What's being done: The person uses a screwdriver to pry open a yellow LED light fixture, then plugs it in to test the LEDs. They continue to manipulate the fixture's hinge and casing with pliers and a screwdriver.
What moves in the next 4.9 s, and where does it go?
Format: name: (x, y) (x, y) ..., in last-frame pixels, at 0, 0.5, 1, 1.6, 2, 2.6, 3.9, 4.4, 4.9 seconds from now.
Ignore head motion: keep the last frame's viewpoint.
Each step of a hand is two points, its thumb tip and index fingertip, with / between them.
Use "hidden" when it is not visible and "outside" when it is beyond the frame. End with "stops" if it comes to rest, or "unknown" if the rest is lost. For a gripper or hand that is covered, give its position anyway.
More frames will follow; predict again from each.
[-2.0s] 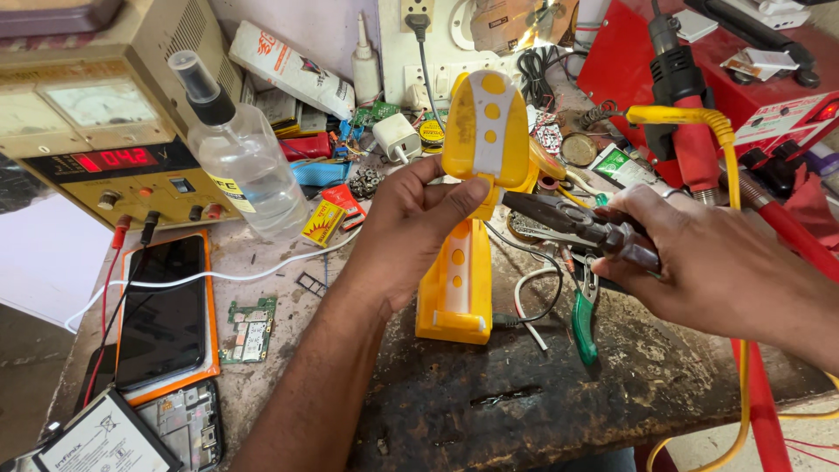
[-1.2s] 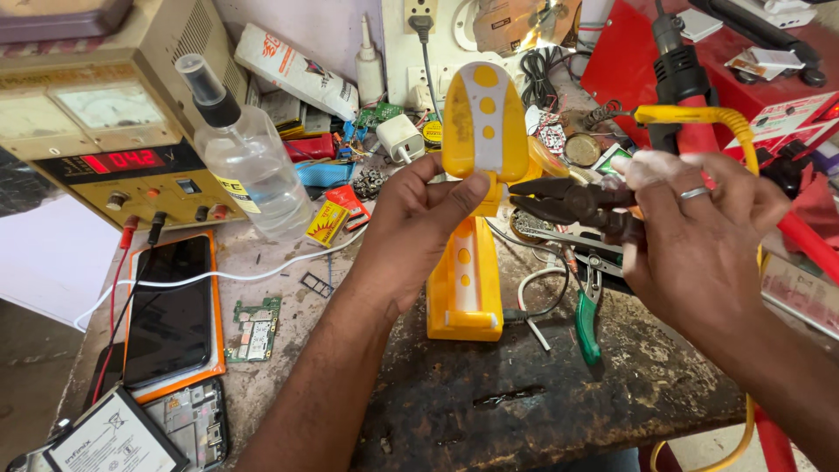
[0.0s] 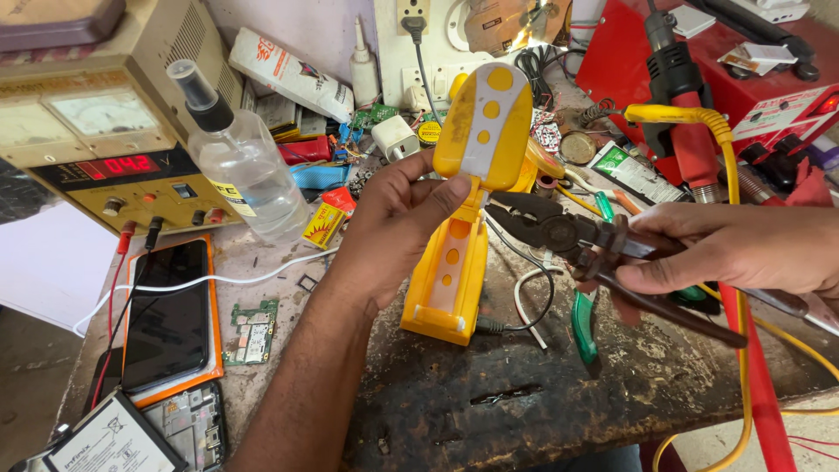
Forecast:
dark combination pliers: (616, 252) (625, 260) (628, 265) outside hidden hidden hidden hidden hidden
left hand: (465, 184)/(473, 165) (469, 187)/(481, 167) (461, 178)/(467, 156) (454, 178)/(456, 162) (452, 177)/(448, 162) (459, 174)/(455, 162) (456, 178)/(448, 164) (459, 185)/(451, 163) (457, 185)/(448, 157)
right hand: (618, 282)/(616, 293) (627, 287)/(624, 291) (692, 305)/(677, 229) (807, 240)/(833, 223) unknown

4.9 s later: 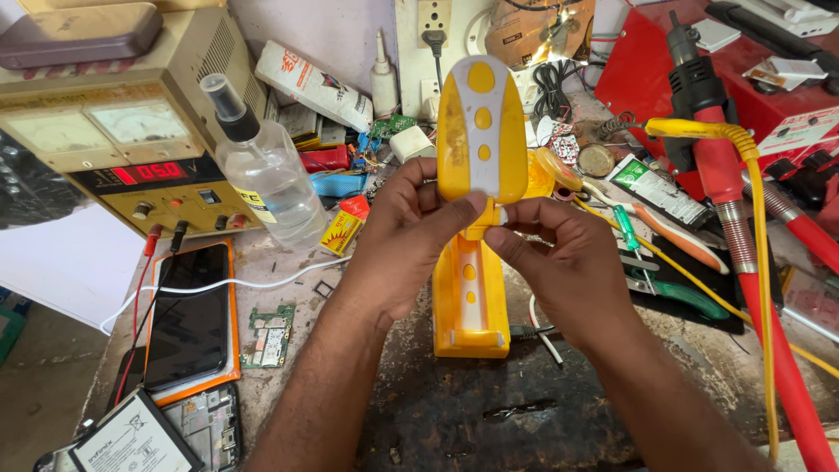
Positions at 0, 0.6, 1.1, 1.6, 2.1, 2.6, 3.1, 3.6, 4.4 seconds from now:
yellow folding LED lamp: (477, 215) (476, 228) (477, 237) (470, 242) (466, 245) (471, 240) (473, 248) stops
metal tweezers: (595, 254) (595, 254) (595, 254) (595, 254) (595, 254) (633, 219) (627, 244) (634, 259) (615, 269)
left hand: (476, 197)/(468, 169) (470, 194)/(446, 163) (481, 196)/(487, 164) (463, 197)/(479, 171) (459, 203)/(473, 175) (472, 201)/(489, 173) (473, 206)/(499, 181) (472, 204)/(501, 186) (473, 205)/(505, 189)
right hand: (493, 239)/(494, 218) (496, 240)/(495, 220) (549, 249)/(545, 232) (642, 271)/(645, 256) (659, 235)/(657, 219) (638, 214)/(632, 165) (601, 259)/(585, 231) (569, 262)/(561, 220) (546, 272)/(564, 230)

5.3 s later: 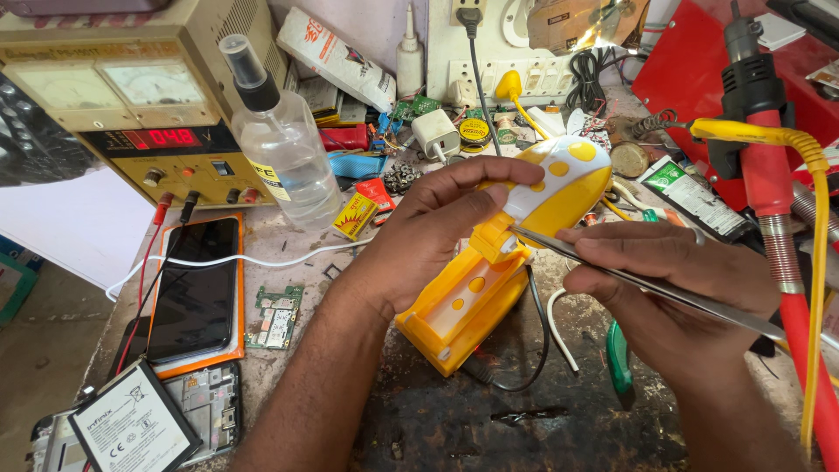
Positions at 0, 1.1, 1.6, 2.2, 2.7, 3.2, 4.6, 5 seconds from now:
yellow folding LED lamp: (493, 245) (503, 246) (502, 246) (509, 246) (510, 243) (514, 241) (474, 259) (475, 259)
metal tweezers: (652, 285) (701, 277) (694, 233) (649, 219) (627, 225) (622, 255) (566, 297) (566, 297)
green-handled screwdriver: hidden hidden hidden hidden hidden hidden (657, 203) (592, 204)
left hand: (501, 198)/(536, 182) (512, 196)/(543, 177) (531, 194)/(539, 158) (539, 210)/(548, 165) (532, 203)/(537, 160) (536, 251)/(538, 152) (464, 171)/(448, 102) (476, 178)/(479, 121)
right hand: (573, 277)/(594, 237) (644, 261)/(655, 244) (649, 212)/(631, 212) (591, 223)/(575, 235) (569, 234)/(568, 228) (597, 261)/(610, 247) (639, 207)/(660, 181) (578, 214)/(658, 196)

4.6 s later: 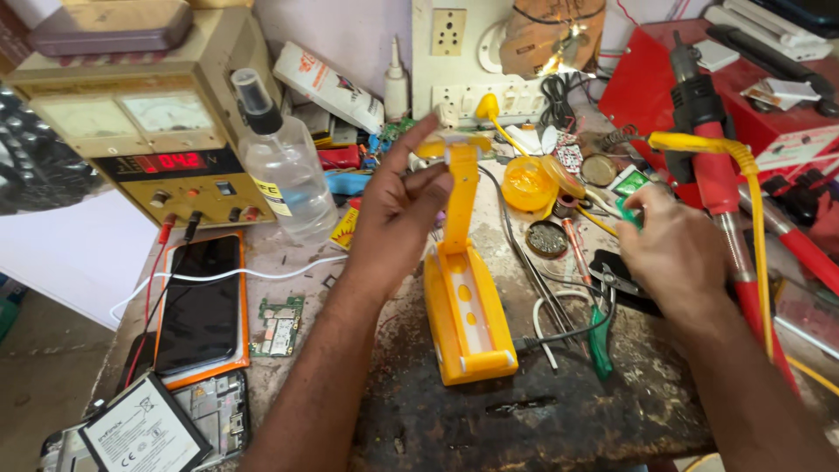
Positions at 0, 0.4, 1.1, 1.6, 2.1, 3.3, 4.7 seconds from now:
green-handled screwdriver: (627, 211) (563, 211) (528, 230) (518, 235) (506, 243) (511, 260) (501, 248)
left hand: (448, 187)/(431, 126) (460, 193)/(460, 141) (462, 196)/(462, 143) (463, 196)/(463, 145) (469, 204)/(462, 146) (470, 204)/(461, 150) (457, 204)/(449, 154)
right hand: (611, 216)/(627, 191) (551, 221)/(617, 202) (533, 246)/(562, 240) (532, 251)/(545, 254) (497, 297)/(512, 268) (497, 314)/(519, 303) (523, 311)/(530, 295)

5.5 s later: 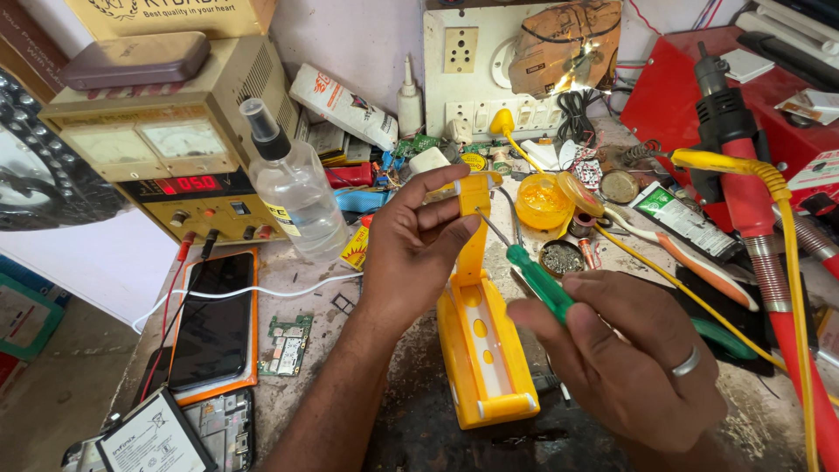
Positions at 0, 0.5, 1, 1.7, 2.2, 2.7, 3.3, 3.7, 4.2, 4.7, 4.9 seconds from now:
yellow folding LED lamp: (477, 296) (478, 297) (477, 297) (478, 299) (479, 300) (479, 299) (479, 298) (481, 299) (481, 299) (487, 302) (494, 306)
green-handled screwdriver: (535, 275) (531, 276) (535, 272) (531, 270) (530, 266) (529, 264) (526, 275) (543, 261) (545, 242) (643, 237) (641, 245)
left hand: (475, 222)/(466, 170) (477, 222)/(468, 170) (476, 222)/(467, 170) (475, 223)/(468, 170) (477, 223)/(468, 171) (476, 223)/(469, 170) (477, 223)/(470, 170) (479, 225)/(472, 173) (487, 222)/(466, 165) (481, 214)/(481, 200) (485, 209)/(478, 199)
right hand: (519, 317)/(575, 310) (520, 328)/(553, 315) (534, 315)/(552, 313) (552, 304)/(572, 302) (551, 307)/(566, 299) (567, 303)/(565, 299) (537, 309)/(551, 313) (539, 301)/(552, 289) (561, 276)/(568, 255) (658, 228)/(659, 190) (625, 257)/(621, 227)

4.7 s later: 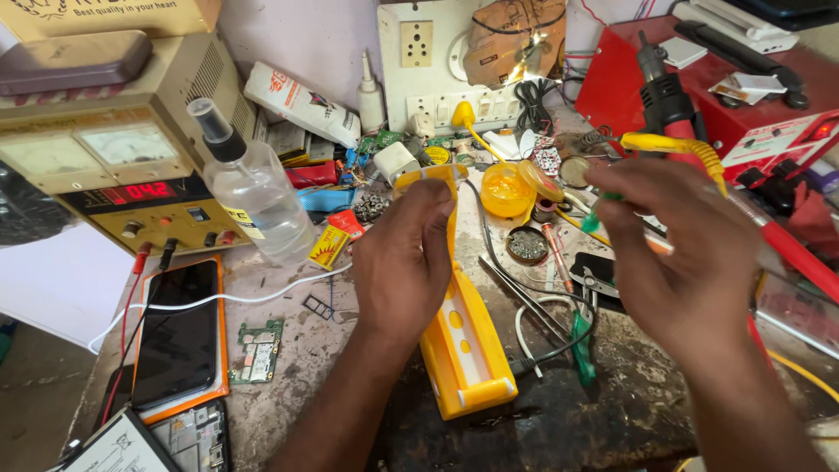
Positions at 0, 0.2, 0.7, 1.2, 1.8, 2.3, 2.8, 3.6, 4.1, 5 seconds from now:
metal tweezers: (524, 299) (524, 299) (524, 299) (524, 299) (513, 276) (569, 140) (564, 155) (555, 173) (546, 157) (554, 170)
left hand: (443, 205)/(442, 191) (447, 200)/(440, 190) (396, 187)/(399, 193) (395, 247)/(390, 245) (400, 268)/(400, 266) (428, 196)/(460, 194) (431, 201)/(470, 202) (438, 202)/(478, 204) (434, 202)/(475, 207) (433, 196)/(477, 199)
right hand: (608, 208)/(606, 171) (585, 239)/(579, 210) (571, 243)/(573, 227) (557, 257)/(560, 245) (537, 289)/(545, 284) (542, 158)/(543, 140) (504, 183)/(537, 151) (486, 195)/(509, 173) (515, 179)/(517, 160) (506, 202)/(517, 181)

